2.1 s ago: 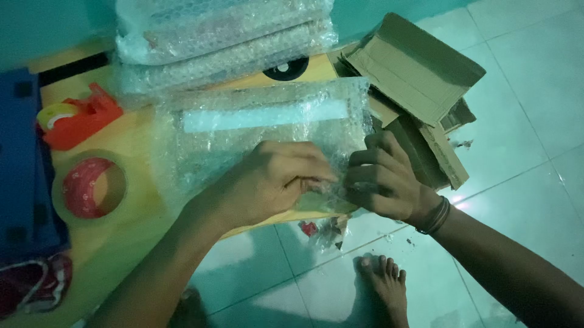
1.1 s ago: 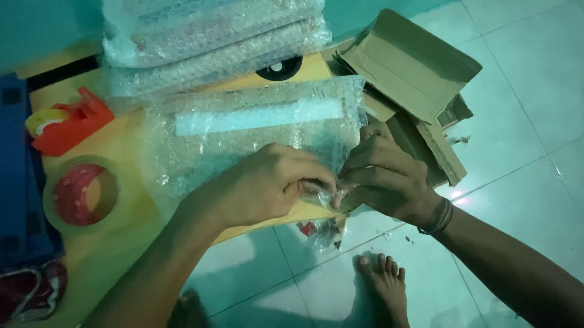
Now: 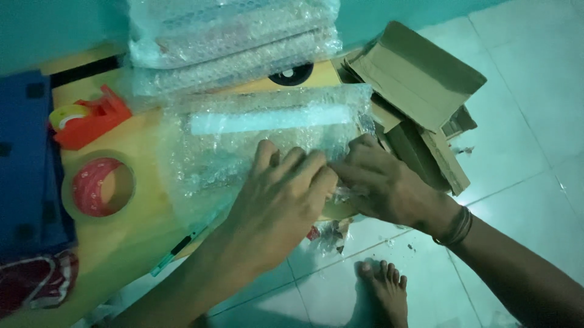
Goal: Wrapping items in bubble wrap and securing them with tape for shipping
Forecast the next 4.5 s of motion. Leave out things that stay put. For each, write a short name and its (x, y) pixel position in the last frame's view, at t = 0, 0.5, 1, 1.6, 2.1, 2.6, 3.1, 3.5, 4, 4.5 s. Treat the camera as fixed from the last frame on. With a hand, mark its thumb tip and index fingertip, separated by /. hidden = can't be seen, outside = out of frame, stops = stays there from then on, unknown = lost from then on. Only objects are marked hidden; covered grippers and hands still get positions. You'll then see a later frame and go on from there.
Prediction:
left hand: (317, 189)/(324, 183) (311, 198)/(314, 181) (332, 190)/(341, 173) (321, 180)/(324, 177) (327, 200)/(343, 194) (326, 214)/(347, 195) (318, 187)/(331, 173) (308, 189)/(313, 193) (311, 203)/(317, 195) (353, 226)/(375, 219)
right hand: (341, 194)/(327, 166) (343, 193)/(330, 179) (348, 188)/(339, 178) (348, 180)/(335, 171) (342, 186)/(340, 180) (335, 191)/(336, 184) (336, 189)/(330, 184) (337, 182)/(323, 174) (336, 191)/(331, 171) (317, 192)/(318, 180)

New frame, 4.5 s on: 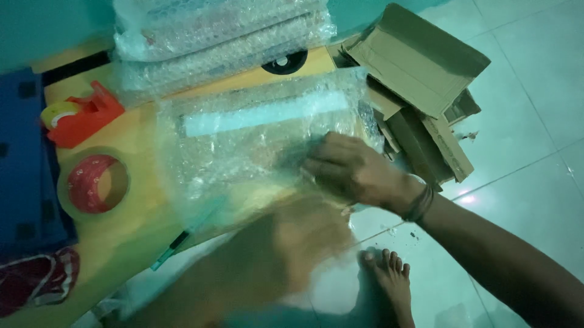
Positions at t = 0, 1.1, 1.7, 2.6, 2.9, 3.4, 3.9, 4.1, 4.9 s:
bubble-wrapped flat cardboard package: (266, 138) (263, 139) (265, 138) (261, 138) (260, 138) (269, 133) (302, 159) (289, 160) (286, 161)
left hand: (351, 218)/(374, 210) (247, 252)/(259, 239) (244, 233)/(236, 172) (224, 213)/(227, 165) (203, 201)/(219, 166) (179, 157)/(192, 130) (173, 187)/(209, 142) (185, 164)/(213, 131) (196, 136)/(216, 124)
right hand: (310, 184)/(310, 173) (333, 206)/(323, 160) (353, 196)/(328, 131) (360, 149)/(339, 131) (355, 149)/(340, 131) (371, 128)/(358, 105) (403, 112)/(403, 103) (372, 118)/(358, 94) (359, 79)/(365, 83)

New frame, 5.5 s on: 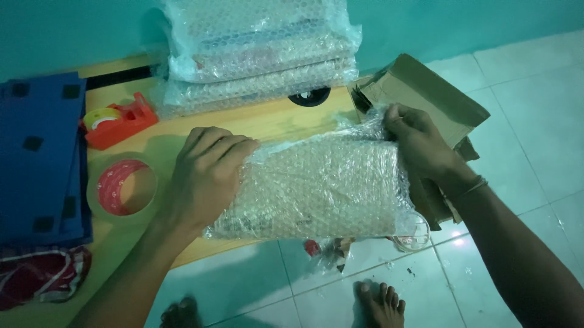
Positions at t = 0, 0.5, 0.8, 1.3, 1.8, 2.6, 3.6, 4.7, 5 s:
bubble-wrapped flat cardboard package: (312, 187) (315, 191) (317, 189) (310, 190) (306, 194) (312, 193) (294, 188) (301, 187) (299, 189)
red tape dispenser: (119, 122) (119, 122) (119, 122) (119, 122) (119, 122) (119, 122) (119, 122) (181, 120) (64, 113)
left hand: (239, 149)/(258, 145) (246, 147)/(260, 150) (237, 159)/(255, 145) (237, 149)/(254, 147) (253, 187)/(254, 169) (257, 189)/(255, 173) (158, 122)/(135, 80) (187, 150)/(164, 109) (77, 140)/(37, 111)
right hand: (391, 111)/(377, 119) (384, 142)/(380, 158) (395, 130)/(390, 151) (376, 159)/(373, 142) (368, 162)/(365, 147) (372, 179)/(363, 166) (263, 204)/(240, 167) (238, 177)/(238, 159) (236, 165)/(235, 150)

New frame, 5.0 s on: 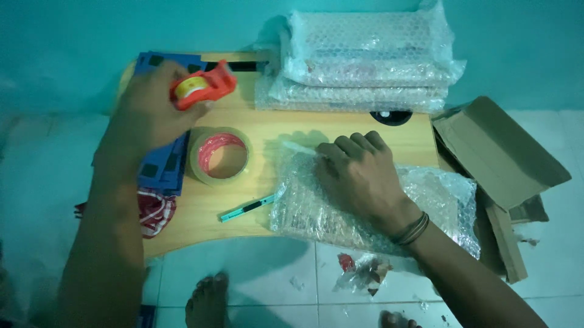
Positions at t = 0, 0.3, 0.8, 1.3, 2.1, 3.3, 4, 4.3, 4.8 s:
bubble-wrapped flat cardboard package: (374, 202) (376, 203) (375, 209) (377, 205) (375, 205) (376, 208) (380, 212) (376, 213) (386, 210)
red tape dispenser: (203, 87) (191, 112) (227, 109) (227, 109) (227, 109) (227, 109) (240, 108) (234, 100) (322, 184)
left hand: (204, 110)/(186, 81) (190, 129)/(175, 105) (313, 152)/(304, 134) (298, 133)/(303, 139) (295, 139)/(296, 142) (280, 183)/(285, 171) (238, 118)/(222, 99) (233, 118)/(220, 101) (334, 213)/(324, 172)
right hand: (321, 163)/(323, 150) (318, 150)/(325, 143) (326, 155)/(325, 141) (331, 147)/(334, 145) (326, 146)/(331, 139) (311, 213)/(316, 195) (319, 223)/(312, 192) (318, 222)/(303, 186) (322, 214)/(330, 204)

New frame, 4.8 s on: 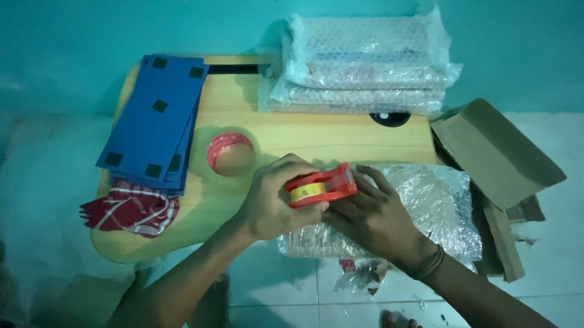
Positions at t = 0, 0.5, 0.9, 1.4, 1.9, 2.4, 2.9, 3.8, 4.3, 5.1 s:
red tape dispenser: (319, 187) (316, 199) (320, 200) (325, 199) (328, 200) (326, 199) (324, 199) (255, 109) (224, 122) (224, 122)
left hand: (331, 215)/(321, 174) (320, 226)/(324, 187) (316, 227)/(320, 194) (320, 219)/(326, 184) (326, 215)/(326, 183) (324, 215)/(326, 183) (326, 218)/(325, 184) (253, 124)/(245, 101) (341, 169)/(337, 174) (320, 233)/(322, 203)
right hand: (319, 216)/(327, 206) (352, 209)/(345, 183) (353, 225)/(348, 217) (371, 210)/(369, 210) (367, 203)/(371, 214) (368, 201)/(371, 210) (391, 168)/(379, 182) (345, 204)/(345, 164) (344, 205)/(340, 167) (339, 218)/(329, 202)

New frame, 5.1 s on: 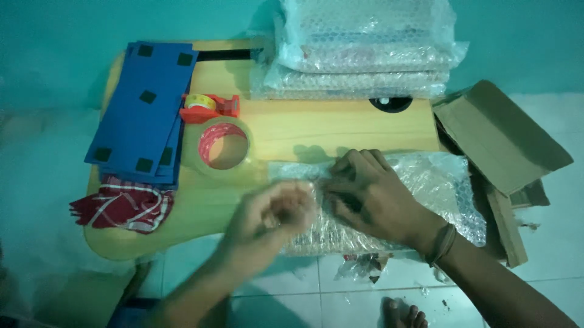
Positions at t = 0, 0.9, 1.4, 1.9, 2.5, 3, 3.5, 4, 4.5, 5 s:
bubble-wrapped flat cardboard package: (374, 203) (372, 203) (375, 204) (378, 203) (380, 204) (375, 205) (372, 200) (374, 185) stops
red tape dispenser: (210, 108) (210, 108) (210, 108) (210, 108) (210, 108) (210, 108) (210, 108) (208, 106) (291, 123) (316, 147)
left hand: (313, 222)/(316, 192) (290, 229)/(307, 195) (292, 231)/(308, 193) (297, 205)/(304, 183) (301, 210)/(308, 207) (302, 231)/(298, 217) (304, 233)/(322, 206) (188, 121)/(194, 86) (255, 141)/(280, 93) (280, 162)/(310, 122)
right hand: (335, 207)/(325, 190) (331, 214)/(309, 188) (326, 210)/(307, 185) (329, 210)/(324, 193) (329, 212)/(329, 198) (327, 214)/(309, 185) (328, 213)/(315, 189) (329, 181)/(342, 173) (356, 164)/(347, 121) (342, 170)/(344, 165)

